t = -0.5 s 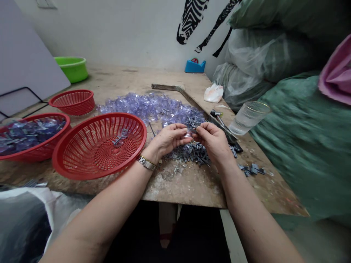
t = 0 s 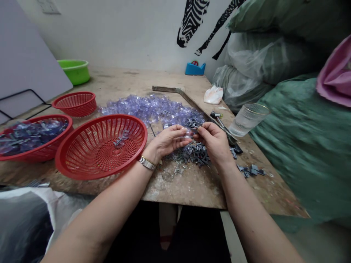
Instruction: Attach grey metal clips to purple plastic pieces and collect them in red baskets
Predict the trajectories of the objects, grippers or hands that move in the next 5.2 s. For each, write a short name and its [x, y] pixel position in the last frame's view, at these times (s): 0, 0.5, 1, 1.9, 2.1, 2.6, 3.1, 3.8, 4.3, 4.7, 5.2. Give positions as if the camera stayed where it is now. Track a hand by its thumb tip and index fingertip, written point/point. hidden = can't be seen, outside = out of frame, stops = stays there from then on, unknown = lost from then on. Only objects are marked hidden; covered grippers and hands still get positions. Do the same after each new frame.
left hand: [187, 131]/[184, 131] [191, 129]/[186, 131] [185, 128]/[183, 128] [188, 129]/[183, 132] [188, 129]/[183, 131] [187, 130]/[185, 131] [187, 129]/[185, 130] [187, 132]/[188, 136] [191, 133]/[188, 135] [193, 128]/[187, 133] [187, 131]/[185, 138]
right hand: [196, 128]/[200, 131] [194, 128]/[199, 131] [193, 130]/[197, 133] [192, 132]/[194, 136] [192, 131]/[195, 135] [193, 130]/[196, 134] [194, 130]/[197, 133] [191, 130]/[196, 135] [193, 130]/[197, 134] [193, 131]/[194, 134] [192, 133]/[194, 135]

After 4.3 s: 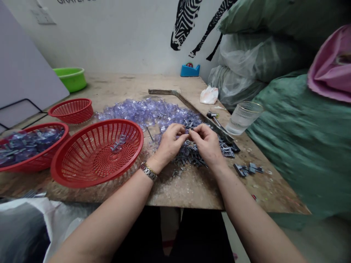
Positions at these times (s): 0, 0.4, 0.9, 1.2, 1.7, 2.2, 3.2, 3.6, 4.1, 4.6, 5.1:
right hand: [189, 131]/[193, 135] [188, 132]/[190, 135] [188, 134]/[190, 136] [188, 135]/[190, 138] [187, 134]/[190, 135] [185, 134]/[184, 131] [187, 135]/[188, 136] [186, 134]/[189, 132] [186, 134]/[187, 132] [189, 133]/[190, 127] [192, 131]/[195, 121]

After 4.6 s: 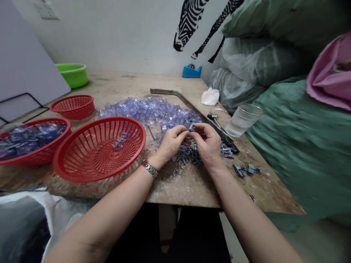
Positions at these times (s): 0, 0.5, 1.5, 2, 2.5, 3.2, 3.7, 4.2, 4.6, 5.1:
translucent purple plastic piece: [190, 129] [189, 127] [104, 148] stops
grey metal clip: [191, 128] [191, 127] [107, 148] stops
translucent purple plastic piece: hidden hidden hidden hidden [190, 141] [180, 138] [181, 138] [185, 137] [185, 133] [185, 134]
grey metal clip: hidden hidden hidden hidden hidden hidden [187, 162] [196, 143] [195, 131] [190, 135]
left hand: [189, 133]/[186, 137] [190, 130]/[187, 132] [181, 123]/[179, 128] [187, 141]/[187, 144] [191, 143]/[191, 140] [183, 131]/[180, 132] stops
right hand: [191, 132]/[192, 127] [194, 130]/[198, 121] [187, 144]/[186, 147] [187, 148]/[187, 150] [192, 137]/[195, 142] [192, 148]/[192, 150] [187, 163]/[187, 163] [196, 145]/[195, 147] [194, 134]/[198, 133] [190, 132]/[195, 132]

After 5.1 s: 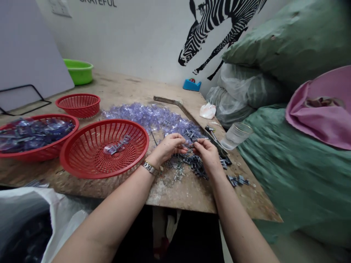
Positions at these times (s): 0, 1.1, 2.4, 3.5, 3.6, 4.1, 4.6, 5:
left hand: [186, 142]/[184, 141] [186, 143]/[185, 143] [188, 144]/[184, 144] [191, 143]/[187, 146] [191, 144]/[187, 147] [190, 148]/[186, 150] stops
right hand: [193, 142]/[196, 142] [195, 146]/[193, 143] [194, 148]/[195, 151] [193, 149]/[194, 153] [193, 149]/[194, 154] [193, 150]/[194, 156] [192, 149]/[191, 147] [191, 149]/[189, 145]

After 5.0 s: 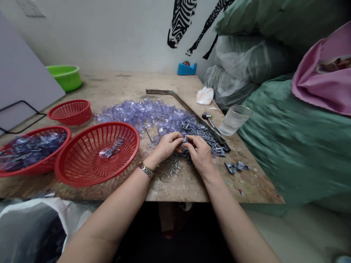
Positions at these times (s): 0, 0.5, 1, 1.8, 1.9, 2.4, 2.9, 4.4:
translucent purple plastic piece: [184, 140] [186, 139] [187, 139] [185, 142] [185, 142] [170, 118] [118, 159] [118, 159]
grey metal clip: [185, 139] [187, 139] [188, 138] [186, 143] [186, 143] [170, 119] [117, 160] [117, 160]
left hand: [184, 140]/[182, 143] [186, 140]/[183, 144] [188, 139]/[184, 143] [185, 140]/[184, 143] [185, 140]/[184, 143] [168, 121]/[169, 127] [154, 112]/[162, 120] [175, 138]/[175, 141]
right hand: [185, 142]/[183, 138] [186, 142]/[185, 141] [187, 141]/[188, 139] [188, 142]/[189, 142] [188, 142]/[189, 142] [195, 137]/[197, 131] [185, 143]/[183, 143] [190, 140]/[188, 142]

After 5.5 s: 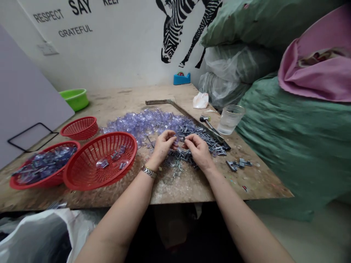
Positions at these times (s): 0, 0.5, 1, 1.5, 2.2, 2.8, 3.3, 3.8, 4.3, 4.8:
translucent purple plastic piece: [175, 140] [178, 142] [181, 141] [177, 142] [181, 141] stops
left hand: [178, 138]/[175, 135] [181, 139]/[176, 139] [182, 136]/[181, 141] [180, 135]/[176, 139] [184, 141]/[181, 141] [183, 137]/[179, 143] [185, 140]/[182, 142] [183, 137]/[178, 143] [183, 140]/[180, 144] [181, 141]/[180, 146]

